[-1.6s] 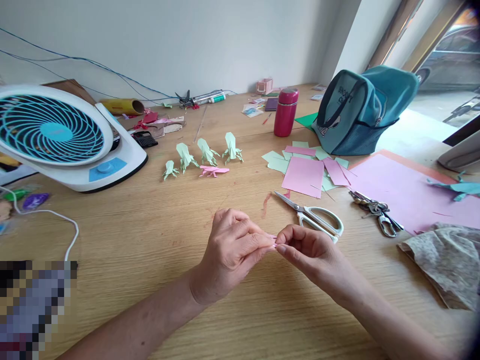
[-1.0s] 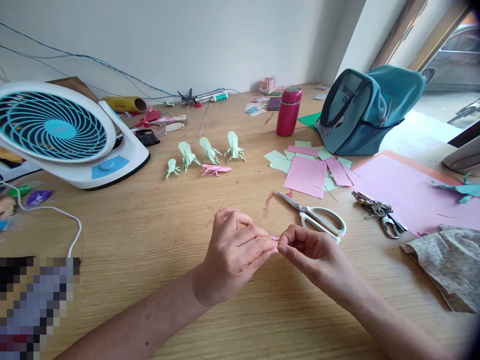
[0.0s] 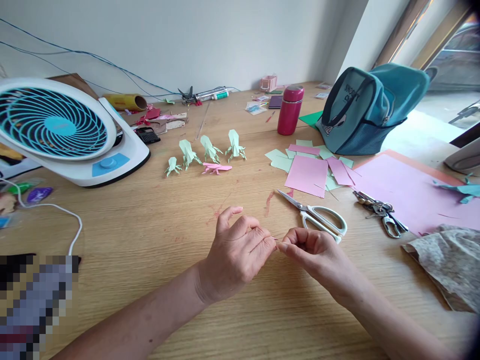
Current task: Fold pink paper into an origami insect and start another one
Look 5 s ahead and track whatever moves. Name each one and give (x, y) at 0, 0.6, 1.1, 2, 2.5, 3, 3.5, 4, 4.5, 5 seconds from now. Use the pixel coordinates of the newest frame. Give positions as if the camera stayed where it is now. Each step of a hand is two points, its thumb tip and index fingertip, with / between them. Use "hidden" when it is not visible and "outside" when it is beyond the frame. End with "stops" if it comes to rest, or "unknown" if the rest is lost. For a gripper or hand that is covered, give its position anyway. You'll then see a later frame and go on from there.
pink origami insect: (276, 243) (275, 244) (269, 244) (272, 256) (276, 245) (272, 247) (272, 251) (270, 246) (274, 247) (272, 230)
left hand: (271, 241)/(275, 245) (270, 240)/(274, 244) (271, 240)/(272, 250) (279, 244)/(272, 252) (278, 237)/(277, 240) (278, 244)/(280, 250) (281, 248)/(281, 255) (265, 222)/(278, 230) (276, 246)/(280, 236) (279, 235)/(271, 234)
right hand: (273, 247)/(287, 256) (283, 236)/(291, 250) (279, 247)/(274, 236) (265, 256)/(277, 264) (269, 246)/(275, 251) (268, 252)/(275, 257) (266, 254)/(275, 260) (273, 249)/(272, 250) (278, 252)/(275, 247) (274, 241)/(278, 237)

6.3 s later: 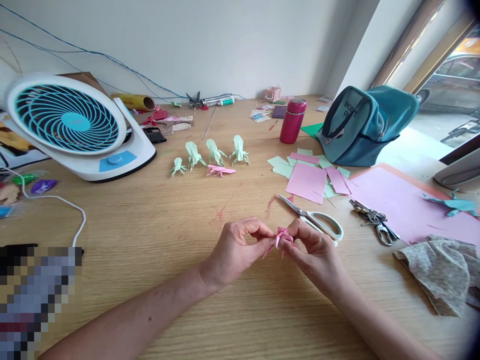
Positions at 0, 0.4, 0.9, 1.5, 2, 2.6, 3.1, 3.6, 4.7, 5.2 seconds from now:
pink origami insect: (281, 237) (279, 238) (281, 243) (287, 251) (286, 263) (283, 246) (277, 229) stops
left hand: (280, 239)/(279, 245) (281, 241)/(282, 238) (283, 244)/(280, 250) (275, 247)/(290, 254) (289, 268)/(293, 264) (291, 252)/(279, 253) (279, 231)/(267, 236) (283, 240)/(284, 235) (282, 233)/(284, 236) (282, 236)/(281, 237)
right hand: (277, 241)/(283, 249) (279, 240)/(285, 252) (279, 248)/(284, 256) (281, 259)/(288, 265) (279, 275)/(291, 280) (283, 245)/(284, 246) (283, 239)/(281, 235) (281, 237)/(281, 243) stops

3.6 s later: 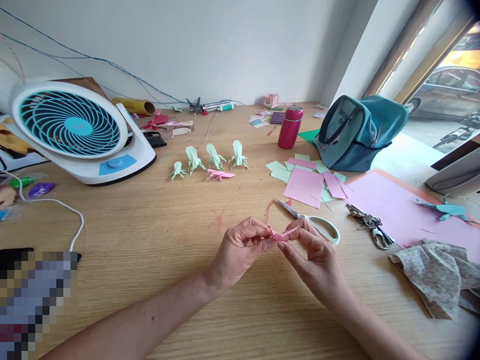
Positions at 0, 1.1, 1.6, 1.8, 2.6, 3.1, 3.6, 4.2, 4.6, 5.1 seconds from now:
left hand: (282, 243)/(282, 239) (280, 236)/(283, 239) (280, 239)/(280, 241) (279, 237)/(277, 242) (281, 240)/(273, 244) (281, 241)/(279, 244) (279, 233)/(278, 247) (278, 235)/(275, 249) (275, 232)/(276, 245) (282, 240)/(274, 248)

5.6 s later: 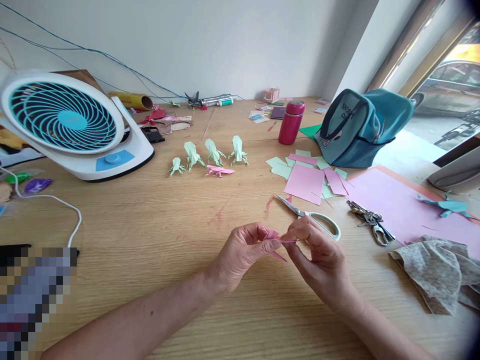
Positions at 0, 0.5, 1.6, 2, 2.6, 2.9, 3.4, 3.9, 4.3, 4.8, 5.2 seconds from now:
pink origami insect: (273, 239) (269, 240) (268, 236) (269, 242) (270, 245) (270, 247) (272, 250) (269, 246) (268, 245) (267, 244) (266, 240)
left hand: (285, 241)/(276, 244) (285, 242)/(274, 248) (275, 237)/(277, 239) (278, 242)/(280, 242) (279, 245)/(282, 248) (281, 247)/(282, 249) (286, 254)/(284, 256) (286, 254)/(281, 254) (286, 255)/(282, 255) (285, 251)/(279, 255) (282, 248)/(274, 250)
right hand: (287, 241)/(284, 245) (285, 242)/(282, 245) (285, 239)/(279, 243) (279, 243)/(282, 248) (282, 246)/(283, 250) (281, 250)/(284, 253) (283, 257)/(285, 259) (281, 258)/(284, 255) (280, 258)/(283, 260) (283, 252)/(285, 259) (279, 251)/(281, 257)

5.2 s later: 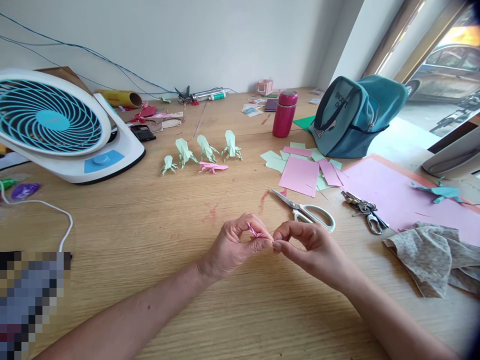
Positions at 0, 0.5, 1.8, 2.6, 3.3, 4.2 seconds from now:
pink origami insect: (259, 235) (260, 236) (259, 237) (271, 247) stops
right hand: (273, 245)/(275, 250) (270, 250)/(273, 253) (267, 254)/(272, 254) (272, 251)/(277, 254) (273, 246)/(277, 252) (273, 243)/(277, 250)

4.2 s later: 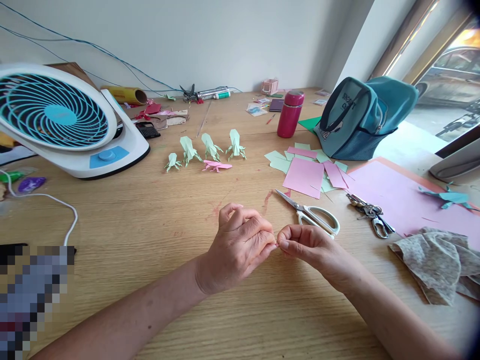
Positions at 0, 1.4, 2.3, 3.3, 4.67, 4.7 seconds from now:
pink origami insect: (275, 246) (273, 242) (269, 238) (271, 246) (277, 221) (277, 221)
left hand: (273, 241)/(272, 245) (271, 238)/(268, 244) (266, 232)/(265, 241) (273, 237)/(267, 246) (266, 221)/(264, 223) (266, 222)/(264, 224)
right hand: (278, 243)/(281, 251) (280, 239)/(278, 247) (266, 250)/(267, 251) (268, 247)/(271, 257) (277, 225)/(273, 228) (277, 225)/(273, 227)

